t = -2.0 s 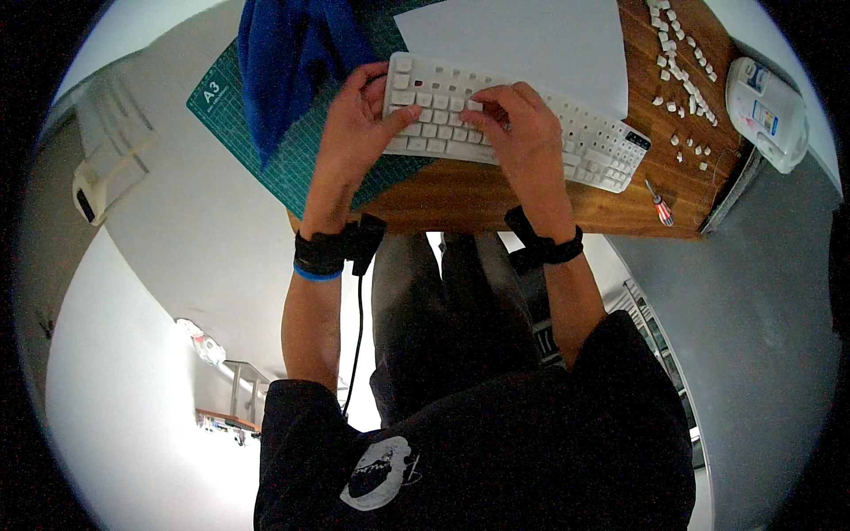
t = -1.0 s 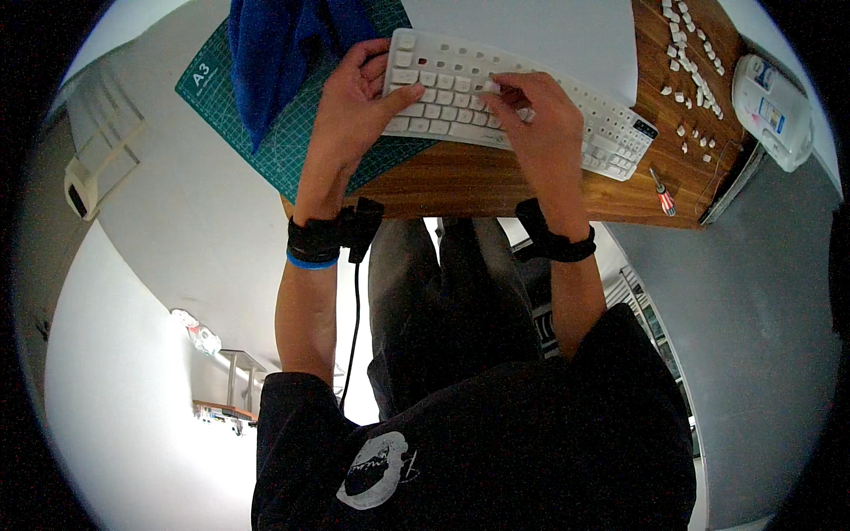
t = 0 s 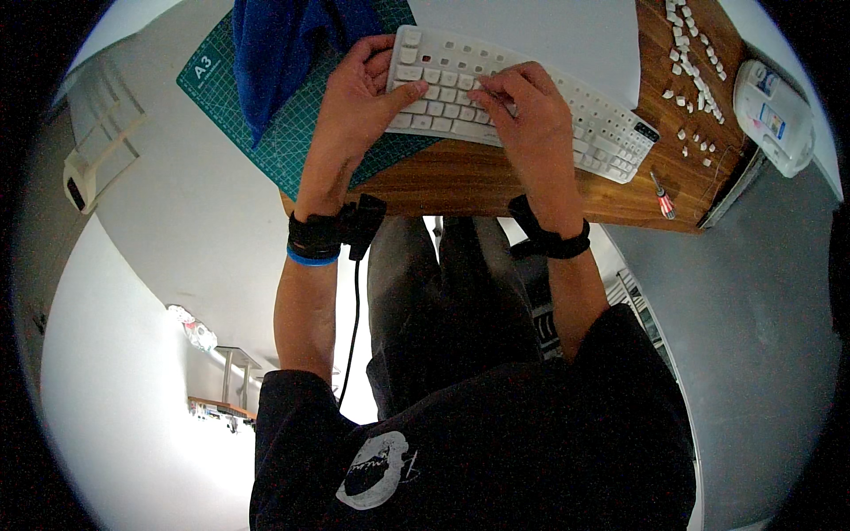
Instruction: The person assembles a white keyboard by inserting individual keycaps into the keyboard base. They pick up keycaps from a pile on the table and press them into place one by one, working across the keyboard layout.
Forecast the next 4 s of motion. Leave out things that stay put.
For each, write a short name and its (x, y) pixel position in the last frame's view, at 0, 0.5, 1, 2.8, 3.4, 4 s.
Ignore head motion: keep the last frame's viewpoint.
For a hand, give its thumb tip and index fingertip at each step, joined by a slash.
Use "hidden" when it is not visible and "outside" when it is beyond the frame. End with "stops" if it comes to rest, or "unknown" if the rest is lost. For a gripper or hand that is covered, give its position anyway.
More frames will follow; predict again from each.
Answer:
white keyboard: (519, 102) (519, 104) (524, 109) (542, 109) stops
white keycap: (477, 85) (475, 83) (470, 79) (555, 83) (517, 85) (508, 82)
left hand: (428, 86)/(405, 44) (426, 84)/(402, 44) (419, 85)/(391, 43) (448, 96)/(471, 62) stops
right hand: (481, 95)/(490, 87) (480, 95)/(486, 87) (475, 95)/(478, 88) (550, 94)/(559, 77) (520, 100)/(525, 84) (514, 94)/(514, 83)

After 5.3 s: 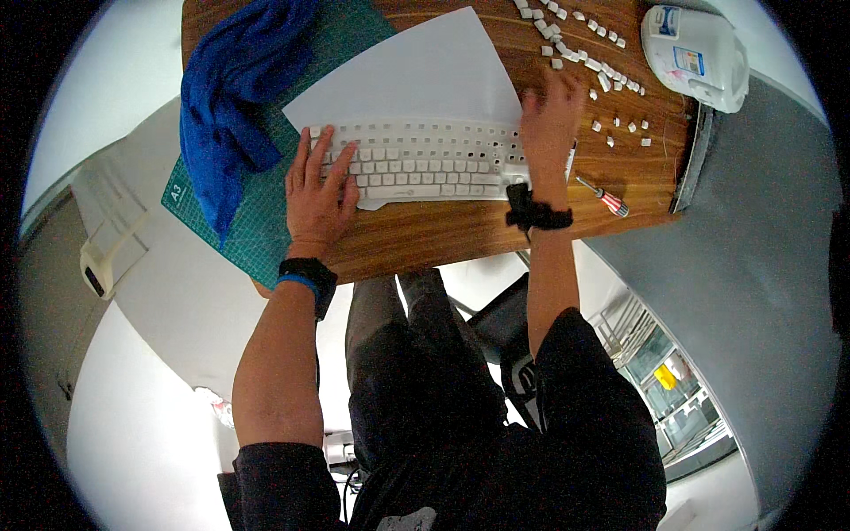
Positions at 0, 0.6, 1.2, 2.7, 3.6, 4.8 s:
white keycap: hidden (465, 123) (410, 154) (408, 156) (401, 152) (424, 154)
left hand: (346, 178)/(356, 145) (348, 178)/(358, 143) (351, 178)/(358, 142) (347, 160)/(346, 143) stops
right hand: (527, 96)/(545, 74) (466, 129)/(472, 111) (416, 162)/(416, 150) (413, 166)/(414, 150) (415, 157)/(409, 153) (426, 165)/(432, 148)

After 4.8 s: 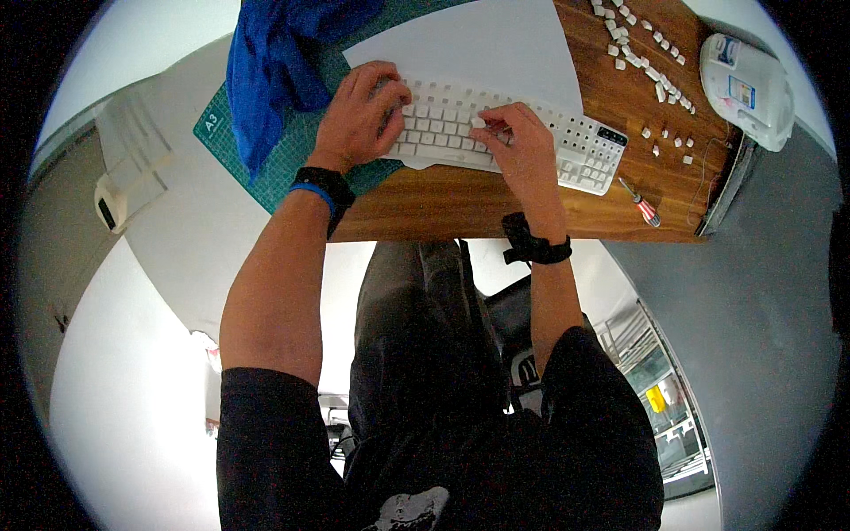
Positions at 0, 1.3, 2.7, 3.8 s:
white keycap: (478, 122) (476, 118) (509, 129) hidden
right hand: (479, 133)/(487, 119) (466, 128)/(491, 123) (514, 139)/(518, 127) (604, 89)/(616, 80)

